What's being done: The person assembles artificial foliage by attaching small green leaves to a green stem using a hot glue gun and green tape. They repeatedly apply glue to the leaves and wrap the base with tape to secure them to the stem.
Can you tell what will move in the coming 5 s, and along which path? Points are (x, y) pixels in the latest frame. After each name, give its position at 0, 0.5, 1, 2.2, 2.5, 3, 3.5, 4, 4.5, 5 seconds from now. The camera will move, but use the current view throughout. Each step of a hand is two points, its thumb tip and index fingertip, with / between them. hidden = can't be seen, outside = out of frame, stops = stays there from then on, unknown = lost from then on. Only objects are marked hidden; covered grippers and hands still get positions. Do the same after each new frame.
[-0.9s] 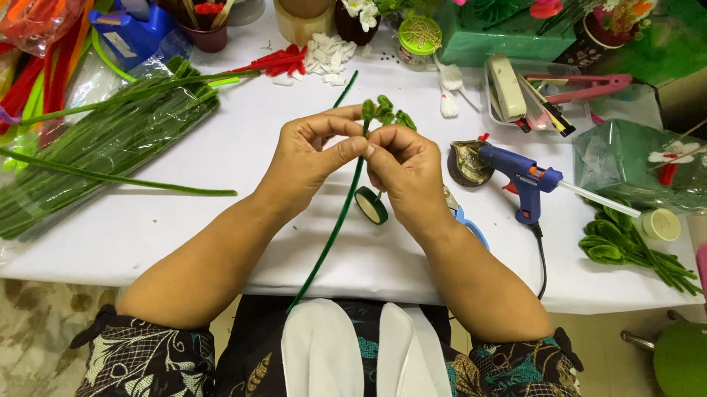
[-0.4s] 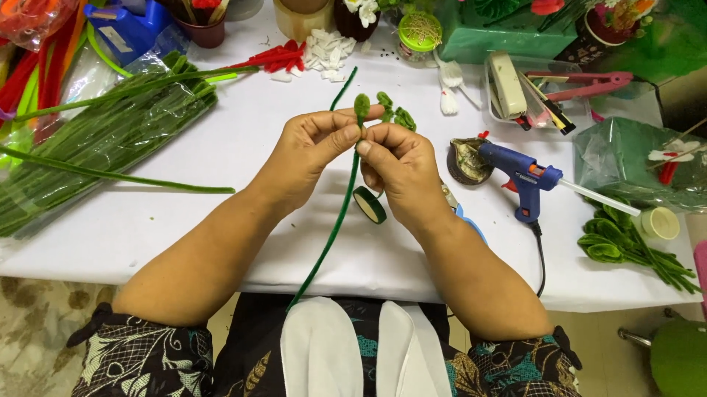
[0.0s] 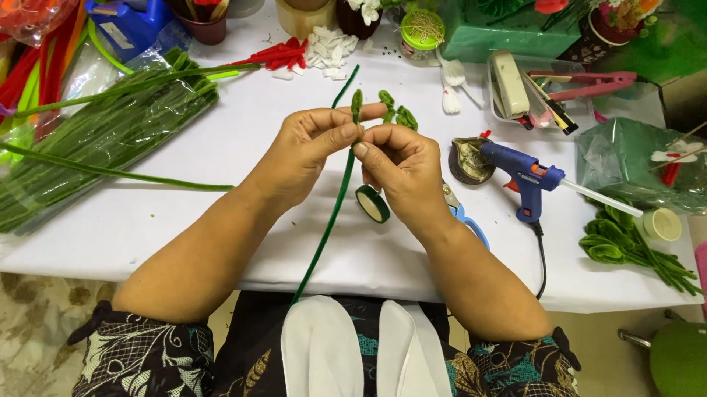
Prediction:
green pipe-cleaner stem with leaf tip: (342, 194) (346, 189) (316, 198) (309, 203) (308, 206) (309, 205) (311, 195) (306, 203) (318, 195) (326, 182)
roll of green floral tape: (372, 204) (378, 197) (374, 192) (364, 187) stops
left hand: (364, 127)/(366, 139) (374, 141)/(371, 125) (357, 123)/(359, 119) (356, 131)/(362, 126) (358, 129)/(361, 124) (356, 124)/(359, 118) (355, 116)/(357, 112) (349, 113)/(350, 109) (347, 114)/(346, 106) (357, 117)/(354, 113)
right hand: (358, 146)/(358, 150) (377, 126)/(375, 132) (377, 118)/(373, 114) (378, 114)/(376, 104) (377, 123)/(382, 109) (379, 120)/(382, 110) (359, 130)/(361, 116) (359, 141)/(359, 116) (406, 294)/(411, 245) (505, 204)/(520, 200)

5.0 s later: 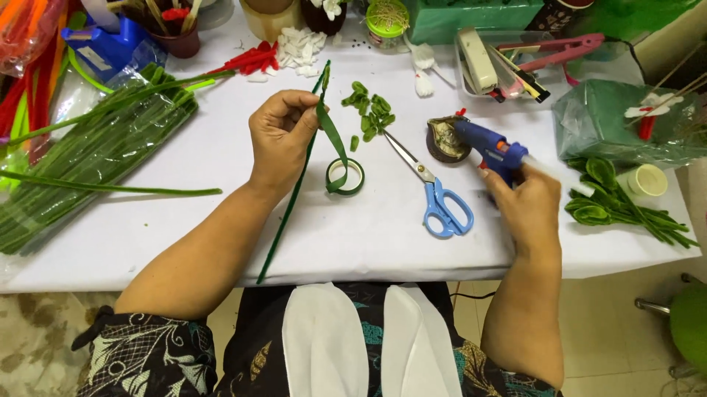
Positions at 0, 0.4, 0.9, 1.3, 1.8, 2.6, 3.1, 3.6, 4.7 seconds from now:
green pipe-cleaner stem with leaf tip: (303, 173) (310, 177) (311, 177) (314, 179) (315, 179) (316, 179) (316, 179) (312, 176) (289, 195)
blue hot glue gun: (493, 149) (473, 155) (406, 162) (407, 164) (407, 166) (408, 169) (410, 169) (486, 136) (491, 152)
left hand: (324, 108)/(321, 104) (330, 117)/(327, 114) (332, 121)/(328, 116) (335, 126)/(333, 120) (336, 126)/(335, 123) (336, 128)/(335, 123) (338, 130)/(336, 125) (331, 122)/(330, 119) (313, 113)/(311, 106)
right hand: (484, 177)/(500, 173) (457, 176)/(449, 178) (395, 181)/(395, 184) (399, 183)/(400, 180) (397, 186)/(400, 181) (398, 186)/(402, 185) (401, 186)/(406, 183) (479, 160)/(486, 172) (431, 174)/(423, 169)

